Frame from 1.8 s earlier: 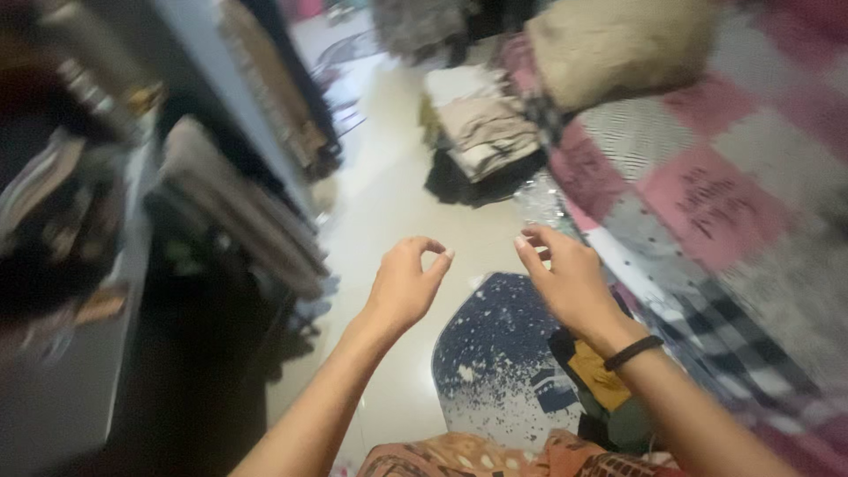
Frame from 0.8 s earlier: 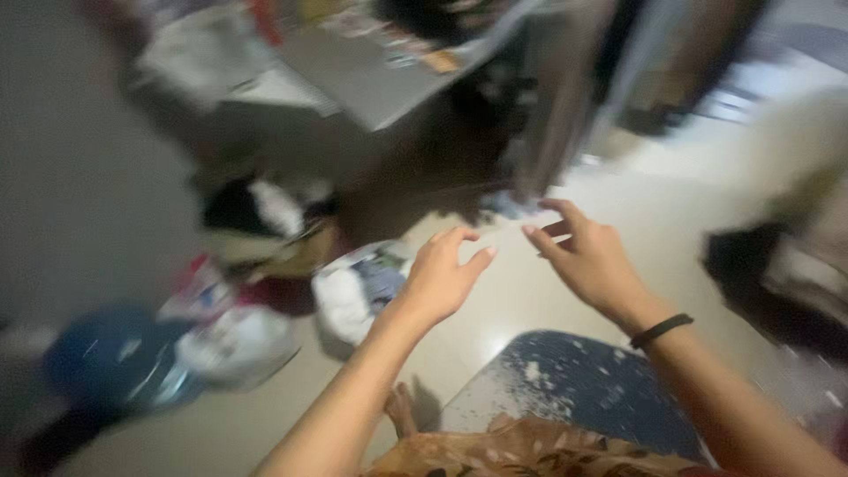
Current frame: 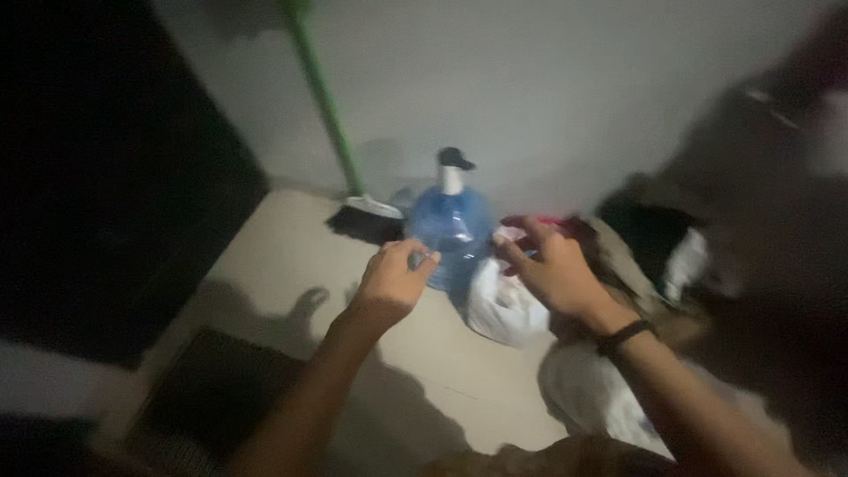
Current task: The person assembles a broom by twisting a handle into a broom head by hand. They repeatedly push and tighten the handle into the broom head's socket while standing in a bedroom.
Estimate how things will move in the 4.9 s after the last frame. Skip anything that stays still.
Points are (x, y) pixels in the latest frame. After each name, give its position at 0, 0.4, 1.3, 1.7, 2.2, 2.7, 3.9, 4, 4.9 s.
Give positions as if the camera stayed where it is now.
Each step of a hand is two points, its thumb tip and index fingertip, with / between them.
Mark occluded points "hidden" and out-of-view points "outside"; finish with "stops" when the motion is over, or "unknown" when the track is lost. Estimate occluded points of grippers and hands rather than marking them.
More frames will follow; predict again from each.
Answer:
green-handled broom with black bristles: (331, 126) (331, 126) (331, 126) (360, 104) (357, 190) (333, 246) (269, 305) (266, 327) (342, 396)
left hand: (436, 261)/(422, 257) (349, 210)/(339, 212) outside outside (162, 61)/(179, 52) (167, 168)/(181, 178) (108, 207)/(135, 207) (106, 216)/(140, 211) (130, 309)/(184, 290)
right hand: (503, 243)/(507, 225) (366, 164)/(373, 164) (249, 7)/(260, 25) outside (232, 78)/(219, 84) (173, 189)/(182, 190) outside outside (34, 332)/(69, 316)

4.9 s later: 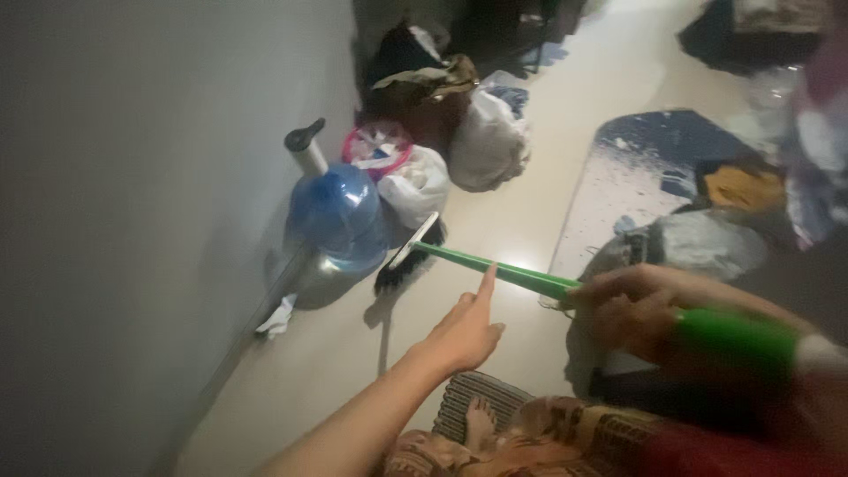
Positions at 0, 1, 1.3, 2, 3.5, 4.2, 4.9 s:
green-handled broom with black bristles: (510, 274) (548, 246) (571, 241) (535, 229) (597, 159) (637, 179) (635, 83)
left hand: (502, 327)/(487, 261) (544, 282)/(535, 220) (547, 258)/(546, 207) (494, 212)/(518, 186) (431, 179)/(439, 157) (573, 207)/(579, 186) (642, 94)/(658, 58)
right hand: (592, 285)/(553, 301) (642, 235)/(607, 245) (631, 239)/(632, 249) (603, 205)/(583, 217) (676, 158)/(641, 170) (699, 189)/(688, 194) (676, 75)/(684, 72)

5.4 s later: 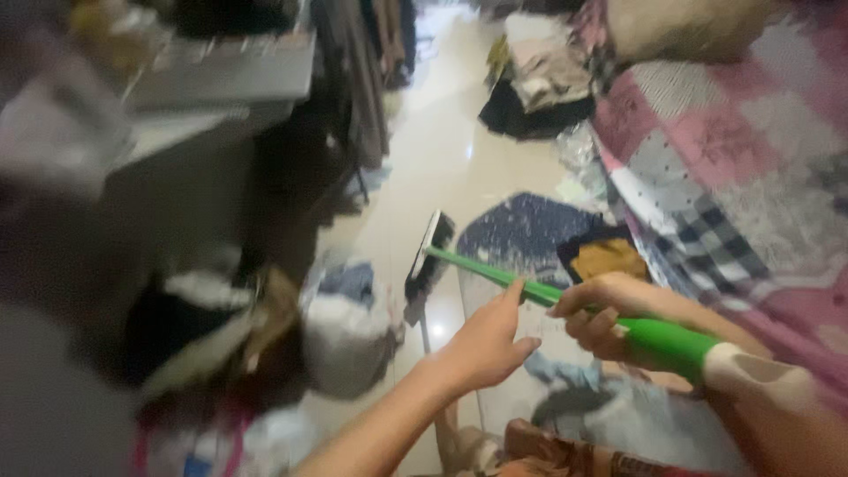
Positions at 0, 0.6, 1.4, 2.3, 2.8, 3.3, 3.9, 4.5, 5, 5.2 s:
green-handled broom with black bristles: (517, 284) (489, 63) outside outside outside outside outside outside outside outside
left hand: (537, 342)/(514, 275) (498, 103)/(494, 75) outside outside outside outside outside outside outside outside
right hand: (565, 306)/(579, 311) (505, 78)/(512, 79) outside outside outside outside outside outside outside outside

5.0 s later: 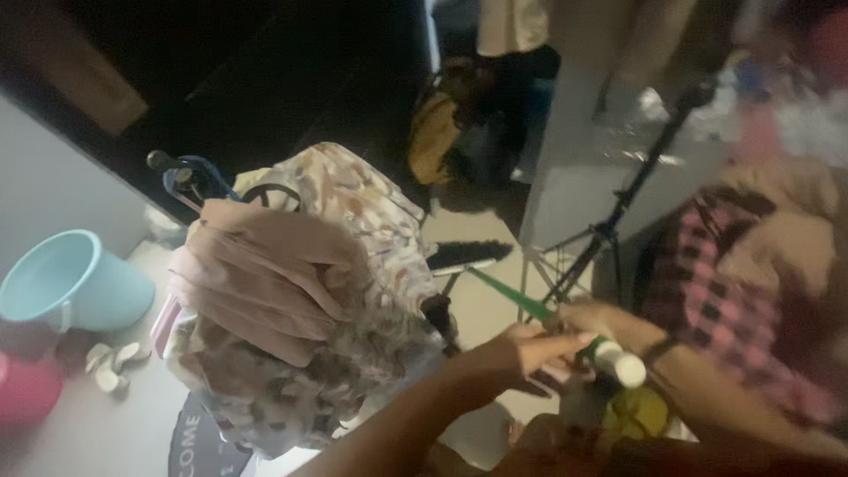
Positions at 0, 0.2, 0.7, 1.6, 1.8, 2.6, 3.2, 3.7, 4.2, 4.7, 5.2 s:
green-handled broom with black bristles: (533, 307) (521, 308) (545, 390) (530, 285) (564, 334) (516, 333) (504, 310) (510, 296) (493, 343) (507, 315) (481, 343)
left hand: (584, 340)/(577, 369) (602, 381)/(557, 354) outside (619, 322)/(622, 313) (653, 423)/(659, 409) (554, 401)/(564, 365) (552, 345)/(546, 310) (560, 326)/(545, 296) (540, 430)/(558, 385) (539, 385)/(542, 351) (536, 439)/(561, 391)
right hand: (557, 321)/(556, 332) (532, 325)/(530, 336) (569, 399)/(568, 407) (530, 271)/(525, 277) (551, 294)/(544, 302) (540, 335)/(528, 340) (498, 323)/(504, 292) (516, 320)/(517, 286) (497, 407)/(506, 354) (523, 358)/(526, 337) (515, 413)/(518, 360)

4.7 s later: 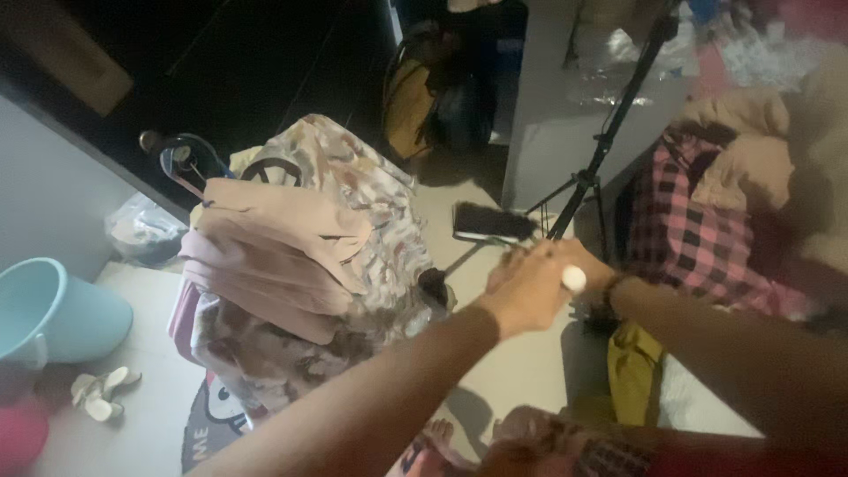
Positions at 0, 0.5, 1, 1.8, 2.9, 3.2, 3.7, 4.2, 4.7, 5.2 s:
green-handled broom with black bristles: (522, 249) (506, 274) (480, 250) (487, 350) outside outside (527, 346) outside (508, 457) outside
left hand: (570, 298)/(566, 270) (582, 339)/(597, 293) (540, 284)/(527, 242) (534, 461)/(558, 419) outside outside (516, 434)/(553, 381) outside (460, 463)/(481, 452) (455, 454)/(488, 446)
right hand: (538, 292)/(538, 272) (543, 338)/(537, 290) (509, 284)/(492, 249) (505, 393)/(514, 369) outside outside (576, 348)/(568, 341) outside outside outside

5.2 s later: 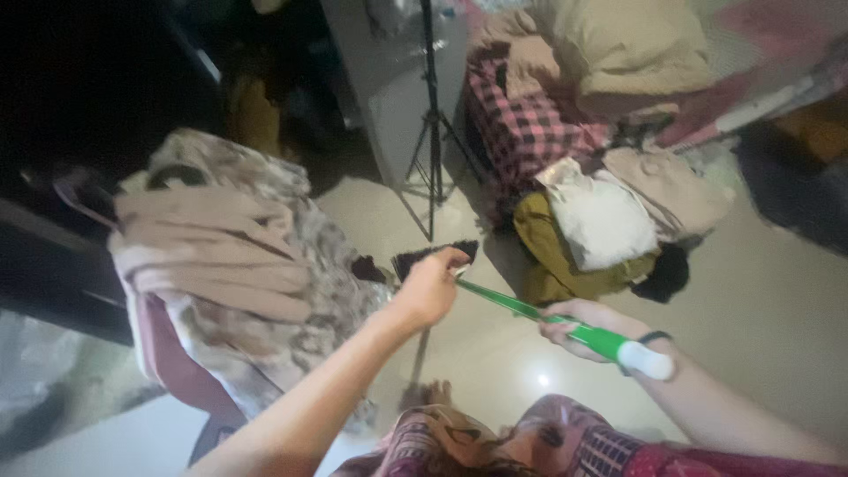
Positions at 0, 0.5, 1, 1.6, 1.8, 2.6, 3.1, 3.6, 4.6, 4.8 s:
green-handled broom with black bristles: (519, 307) (625, 328) (544, 308) (653, 355) (716, 370) (575, 313) (711, 319) (609, 299) (564, 356) (575, 375)
left hand: (445, 274)/(463, 257) (512, 285)/(524, 268) (491, 295)/(507, 277) (499, 269)/(514, 255) (507, 257)/(523, 244) (578, 336)/(596, 293) (561, 278)/(588, 263) (567, 262)/(597, 253) (576, 377)/(582, 396) (627, 321)/(639, 383)
right hand: (547, 312)/(549, 318) (663, 320)/(655, 330) (571, 320)/(568, 325) (685, 359)/(679, 363) (732, 340)/(728, 345) (587, 306)/(586, 315) (760, 290)/(772, 311) (666, 278)/(678, 294) (555, 385)/(581, 359) (635, 353)/(619, 341)

